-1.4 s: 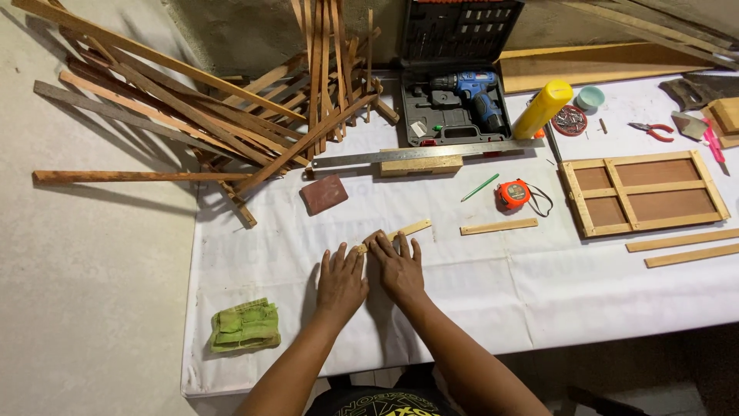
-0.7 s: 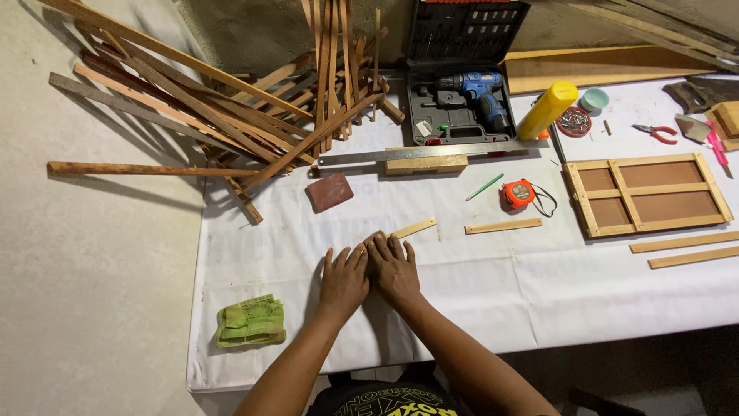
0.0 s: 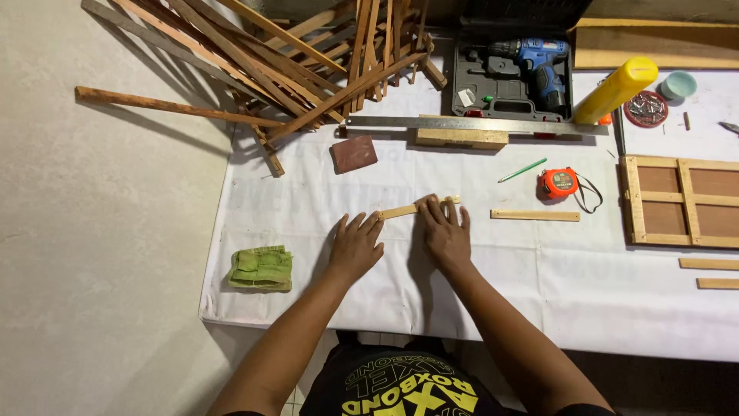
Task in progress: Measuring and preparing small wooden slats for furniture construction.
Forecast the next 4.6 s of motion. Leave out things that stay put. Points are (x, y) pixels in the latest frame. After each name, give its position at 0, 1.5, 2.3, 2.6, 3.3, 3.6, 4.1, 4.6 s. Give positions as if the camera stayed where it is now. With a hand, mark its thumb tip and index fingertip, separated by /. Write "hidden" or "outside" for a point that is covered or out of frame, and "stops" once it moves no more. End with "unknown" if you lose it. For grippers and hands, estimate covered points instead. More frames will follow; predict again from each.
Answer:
short light wooden slat: (418, 208) (437, 207) (427, 208) (431, 209) (422, 208) (424, 213) (416, 217) (417, 222)
folded brown and tan sandpaper: (428, 208) (414, 214) (407, 215) (407, 215) (418, 209) (395, 223) (419, 230) (438, 230)
left hand: (380, 245)/(378, 218) (397, 246)/(399, 219) (387, 243)/(390, 219) (389, 245)/(393, 219) (384, 248)/(383, 220) (387, 240)/(384, 219) (437, 259)/(424, 224) (458, 268)/(445, 223)
right hand: (431, 227)/(425, 202) (415, 234)/(411, 211) (410, 235)/(405, 211) (408, 236)/(404, 213) (422, 232)/(416, 206) (398, 241)/(402, 207) (446, 230)/(440, 214) (457, 229)/(450, 221)

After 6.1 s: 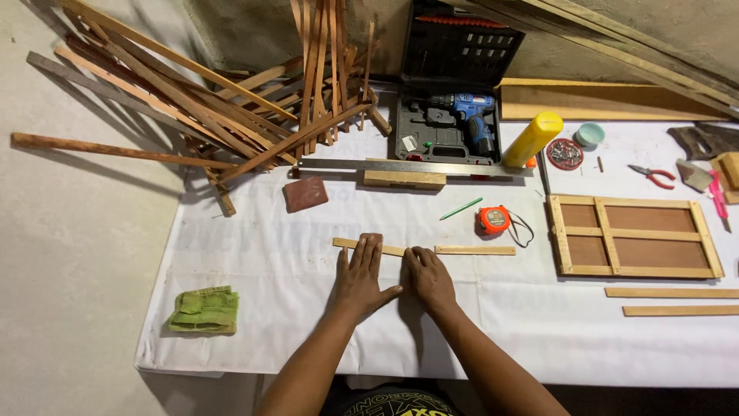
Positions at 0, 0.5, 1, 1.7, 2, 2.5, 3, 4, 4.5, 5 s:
folded brown and tan sandpaper: (369, 247) (384, 250) (371, 245) (393, 251) (371, 248) (382, 251) (364, 246) (331, 250) (335, 251) (358, 250)
left hand: (401, 290)/(376, 239) (408, 298)/(391, 245) (405, 287)/(377, 238) (413, 293)/(402, 247) (405, 291)/(378, 241) (410, 297)/(389, 245) (400, 287)/(372, 238) (367, 266)/(366, 253) (339, 261)/(328, 234) (353, 247)/(354, 242)
right hand: (412, 269)/(409, 248) (419, 274)/(411, 249) (418, 273)/(416, 247) (409, 274)/(407, 251) (418, 276)/(416, 249) (420, 272)/(416, 248) (414, 272)/(413, 247) (409, 260)/(406, 256) (351, 267)/(350, 256) (362, 257)/(375, 235)

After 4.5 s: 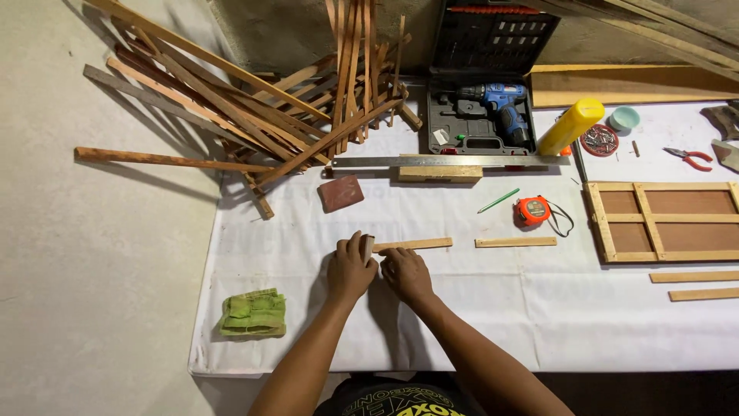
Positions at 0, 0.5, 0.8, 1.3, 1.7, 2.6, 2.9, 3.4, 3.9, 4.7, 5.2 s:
folded brown and tan sandpaper: (366, 248) (389, 247) (418, 250) (412, 248) (407, 251) (408, 248) (429, 247) (427, 249) (422, 248) (397, 250) (440, 255)
left hand: (370, 259)/(358, 232) (383, 244)/(383, 239) (395, 256)/(390, 237) (394, 271)/(390, 249) (393, 274)/(393, 249) (392, 264)/(393, 251) (384, 271)/(384, 257) (389, 267)/(392, 253) (376, 266)/(380, 253) (378, 263)/(381, 252) (367, 262)/(370, 253)
right hand: (384, 265)/(382, 253) (395, 254)/(406, 231) (421, 256)/(428, 228) (414, 267)/(413, 242) (409, 270)/(410, 242) (405, 268)/(402, 243) (432, 269)/(427, 244) (424, 269)/(422, 244) (424, 269)/(418, 244) (397, 273)/(393, 248) (434, 277)/(433, 250)

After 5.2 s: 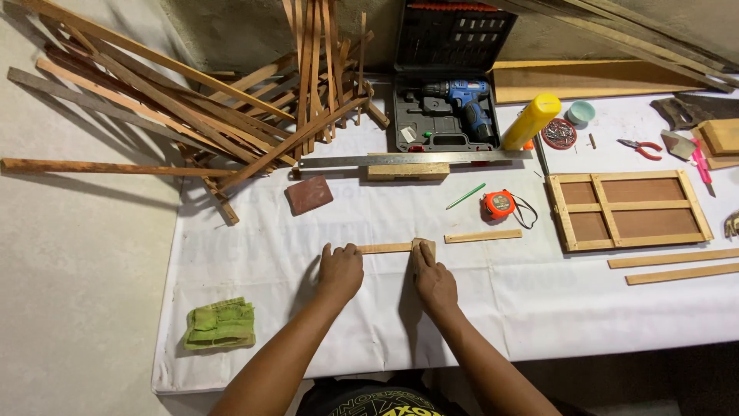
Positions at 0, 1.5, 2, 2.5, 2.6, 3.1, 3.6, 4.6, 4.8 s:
folded brown and tan sandpaper: (424, 251) (384, 251) (426, 252) (390, 250) (402, 252) (402, 250) (417, 249) (373, 258) (373, 253)
left hand: (353, 262)/(355, 253) (363, 264)/(366, 249) (359, 267)/(364, 251) (363, 263)/(367, 249) (359, 263)/(362, 251) (367, 263)/(369, 251) (358, 262)/(363, 250) (372, 264)/(365, 242) (406, 278)/(383, 247)
right hand: (419, 273)/(418, 247) (388, 273)/(380, 248) (422, 272)/(419, 247) (395, 273)/(386, 247) (405, 274)/(397, 250) (397, 270)/(397, 245) (423, 271)/(411, 246) (414, 261)/(405, 247) (415, 268)/(405, 248)

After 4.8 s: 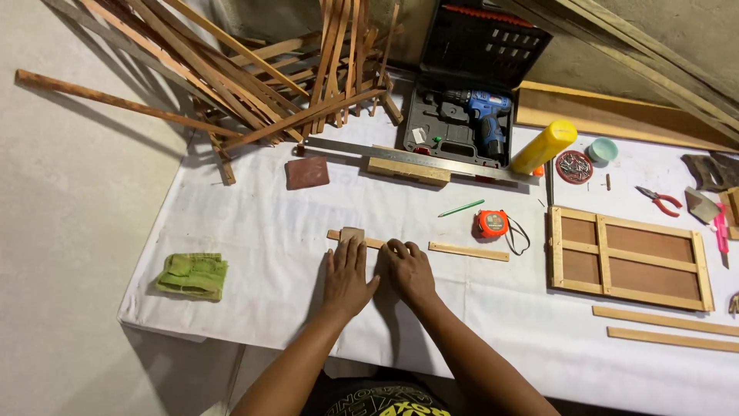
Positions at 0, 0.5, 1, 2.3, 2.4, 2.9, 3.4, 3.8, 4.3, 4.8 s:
folded brown and tan sandpaper: (351, 243) (357, 243) (335, 237) (365, 243) (359, 243) (349, 242) (352, 242) (353, 240) (335, 239) (363, 244)
left hand: (378, 276)/(362, 239) (377, 279)/(364, 239) (363, 263)/(341, 231) (379, 274)/(371, 237) (376, 275)/(364, 237) (373, 269)/(357, 236) (376, 273)/(359, 235) (379, 274)/(361, 233) (362, 269)/(341, 233) (385, 286)/(370, 240)
right hand: (390, 267)/(384, 245) (391, 256)/(381, 243) (391, 248)/(384, 240) (386, 252)/(379, 240) (387, 249)/(380, 239) stops

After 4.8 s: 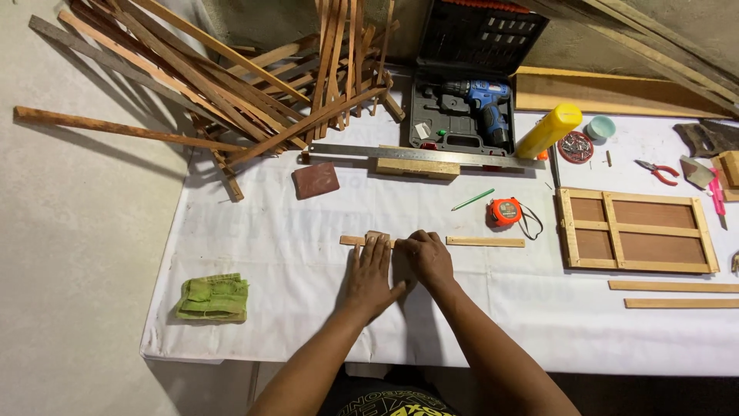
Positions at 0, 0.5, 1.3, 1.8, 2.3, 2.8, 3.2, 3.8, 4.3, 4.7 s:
short light wooden slat: (380, 243) (367, 242) (384, 245) (391, 240) (390, 235) (394, 232) (404, 257) (507, 274) (602, 294) (676, 319)
folded brown and tan sandpaper: (376, 244) (336, 242) (320, 255) stops
left hand: (405, 284)/(386, 240) (370, 272)/(343, 234) (362, 243)/(362, 241) (389, 252)/(386, 228) (371, 245)/(366, 217) (376, 241)/(374, 252) (381, 257)/(377, 267) (488, 281)/(484, 269) (578, 301)/(579, 291) (654, 321)/(657, 311)
right hand: (407, 250)/(398, 242) (403, 251)/(394, 242) (413, 250)/(409, 245) (413, 248)/(409, 239) (426, 239)/(418, 236) (382, 259)/(379, 230) (418, 263)/(417, 245) (540, 281)/(538, 270) (631, 301)/(632, 291) (698, 325)/(700, 312)

